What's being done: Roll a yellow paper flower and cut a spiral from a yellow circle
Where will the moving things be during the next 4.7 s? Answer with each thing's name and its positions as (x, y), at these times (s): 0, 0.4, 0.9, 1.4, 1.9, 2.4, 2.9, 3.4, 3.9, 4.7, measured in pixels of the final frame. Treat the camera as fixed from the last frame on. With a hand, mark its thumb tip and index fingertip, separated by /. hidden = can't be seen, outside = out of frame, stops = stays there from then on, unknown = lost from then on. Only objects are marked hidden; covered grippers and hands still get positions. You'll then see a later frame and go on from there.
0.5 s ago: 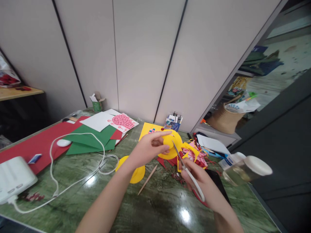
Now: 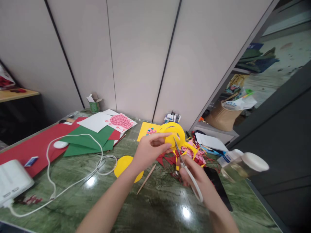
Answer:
yellow paper spiral: (172, 137) (169, 145) (161, 158) (170, 138) (173, 145) (165, 151) (171, 138) (172, 136) (167, 140) (176, 155)
white-handled scissors: (187, 168) (185, 171) (182, 177) (185, 165) (187, 170) (183, 175) (189, 165) (185, 169) (199, 172) (210, 159)
left hand: (171, 145)/(172, 135) (166, 148)/(170, 138) (158, 159)/(167, 151) (170, 141)/(168, 134) (167, 148)/(171, 140) (161, 155)/(167, 149) (158, 134)/(159, 133) (164, 134)/(168, 132) (160, 134)/(164, 133) (171, 147)/(176, 138)
right hand: (178, 168)/(178, 170) (178, 172)/(179, 176) (179, 183)/(178, 185) (177, 166)/(176, 169) (181, 173)/(178, 172) (179, 181)/(178, 182) (181, 168)/(183, 171) (179, 170)/(178, 168) (191, 173)/(190, 169) (194, 158)/(200, 158)

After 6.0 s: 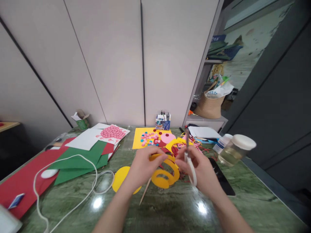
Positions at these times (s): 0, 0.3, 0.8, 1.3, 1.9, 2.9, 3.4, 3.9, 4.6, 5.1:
yellow paper spiral: (165, 172) (159, 157) (155, 152) (172, 162) (168, 159) (162, 157) (162, 158) (158, 157) (155, 157) (150, 159)
white-handled scissors: (189, 159) (188, 170) (182, 168) (193, 157) (196, 154) (186, 166) (187, 166) (188, 167) (189, 168) (187, 171)
left hand: (166, 155)/(166, 160) (149, 140)/(150, 145) (143, 139)/(144, 144) (161, 146)/(163, 150) (159, 143)/(156, 151) (152, 142)/(149, 152) (152, 142)/(149, 151) (152, 143)/(149, 151) (149, 142)/(149, 149) (149, 145)/(148, 151)
right hand: (176, 160)/(180, 158) (178, 170)/(178, 174) (171, 168)/(173, 172) (175, 159)/(185, 153) (185, 152)/(186, 148) (177, 170)/(185, 175) (178, 170)/(186, 175) (179, 172)/(186, 177) (182, 173)/(186, 179) (179, 178)/(185, 182)

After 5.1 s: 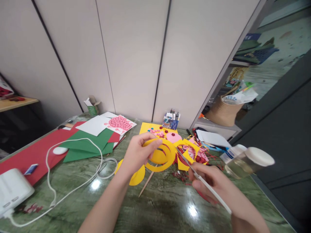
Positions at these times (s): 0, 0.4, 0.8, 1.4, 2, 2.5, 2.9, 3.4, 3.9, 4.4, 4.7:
yellow paper spiral: (160, 155) (159, 156) (156, 159) (151, 166) (150, 166) (158, 154) (164, 155) (163, 157) (164, 157) (162, 155) (160, 157)
white-handled scissors: (198, 176) (197, 178) (196, 181) (194, 189) (193, 189) (192, 175) (192, 172) (191, 170) (190, 168) (191, 171) (191, 173)
left hand: (161, 141)/(158, 147) (162, 144)/(158, 149) (161, 146)/(158, 153) (159, 156)/(156, 162) (159, 156)/(155, 162) (160, 140)/(158, 145) (164, 141)/(160, 147) (165, 142)/(159, 148) (165, 142)/(160, 149) (164, 142)/(160, 148) (162, 143)/(159, 149)
right hand: (190, 181)/(193, 186) (191, 183)/(196, 189) (190, 190)/(196, 193) (188, 201)/(193, 201) (187, 201)/(190, 199) (195, 181)/(180, 183) (195, 178)/(178, 177) (191, 173)/(179, 177) (188, 170)/(180, 175) (189, 174)/(179, 176) (190, 179)/(182, 181)

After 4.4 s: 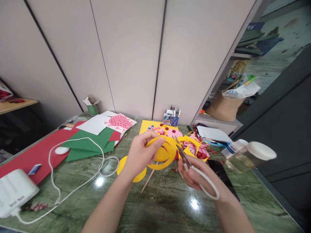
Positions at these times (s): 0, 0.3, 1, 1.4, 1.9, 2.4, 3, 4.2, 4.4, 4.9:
yellow paper spiral: (162, 153) (160, 155) (152, 164) (148, 168) (145, 170) (148, 165) (161, 154) (165, 154) (164, 155) (159, 160)
white-handled scissors: (192, 167) (192, 169) (191, 179) (190, 183) (190, 186) (188, 179) (190, 171) (191, 168) (191, 169) (191, 172)
left hand: (164, 139)/(160, 146) (162, 140)/(159, 146) (160, 151)/(158, 157) (159, 158)/(156, 164) (158, 162)/(154, 167) (159, 154)/(155, 160) (165, 140)/(160, 148) (169, 141)/(164, 150) (168, 141)/(163, 149) (166, 146)/(161, 152)
right hand: (189, 170)/(180, 173) (190, 175)/(183, 177) (191, 190)/(191, 192) (186, 196)/(191, 197) (184, 198)/(191, 199) (186, 197)/(185, 191) (194, 177)/(174, 178) (190, 171)/(179, 173) (190, 174)/(180, 176) (189, 180)/(182, 181)

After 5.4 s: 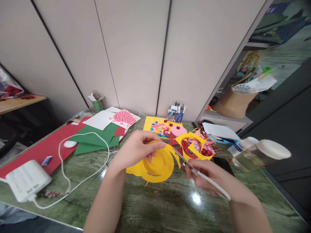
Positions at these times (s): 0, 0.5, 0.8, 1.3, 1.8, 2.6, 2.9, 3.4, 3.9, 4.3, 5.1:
yellow paper spiral: (157, 163) (153, 164) (151, 167) (151, 166) (149, 168) (158, 157) (167, 152) (169, 150) (168, 150) (167, 152) (161, 156)
white-handled scissors: (196, 172) (195, 176) (195, 180) (194, 179) (192, 181) (193, 171) (196, 168) (195, 165) (193, 163) (193, 166) (194, 166)
left hand: (166, 144)/(162, 151) (165, 150)/(161, 157) (163, 155)/(159, 162) (164, 154)/(158, 160) (163, 158)/(158, 164) (166, 143)/(163, 149) (171, 136)/(169, 143) (172, 137)/(171, 144) (171, 137)/(170, 144) (170, 138)/(166, 146) (166, 138)/(167, 133)
right hand: (195, 183)/(192, 182) (190, 189)/(193, 188) (190, 195)/(193, 191) (188, 192)/(189, 188) (186, 195)/(191, 191) (195, 181)/(184, 178) (202, 176)/(181, 175) (197, 171)/(181, 170) (191, 168)/(180, 167) (191, 171)/(182, 173) (190, 172)/(186, 173)

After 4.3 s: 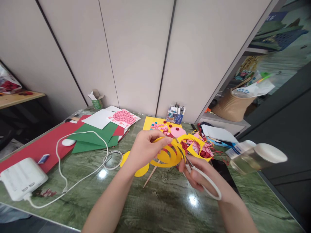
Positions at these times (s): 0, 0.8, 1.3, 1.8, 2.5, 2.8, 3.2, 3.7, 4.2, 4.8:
yellow paper spiral: (167, 153) (161, 157) (161, 155) (151, 157) (146, 164) (146, 165) (147, 163) (162, 155) (167, 154) (166, 154)
white-handled scissors: (193, 168) (194, 168) (195, 170) (193, 176) (191, 182) (190, 183) (190, 180) (191, 172) (192, 168) (191, 166)
left hand: (170, 139)/(167, 147) (167, 139)/(168, 134) (166, 142)/(166, 142) (163, 148)/(166, 149) (158, 157)/(163, 161) (157, 159)/(163, 163) (159, 154)/(162, 158) (167, 140)/(167, 140) (172, 140)/(171, 138) (172, 139)/(171, 138)
right hand: (191, 173)/(182, 174) (190, 173)/(185, 175) (190, 176)/(184, 177) (189, 186)/(188, 186) (184, 196)/(191, 194) (184, 196)/(191, 195) (182, 191)/(184, 189) (195, 179)/(176, 178) (194, 174)/(178, 174) (189, 170)/(178, 171)

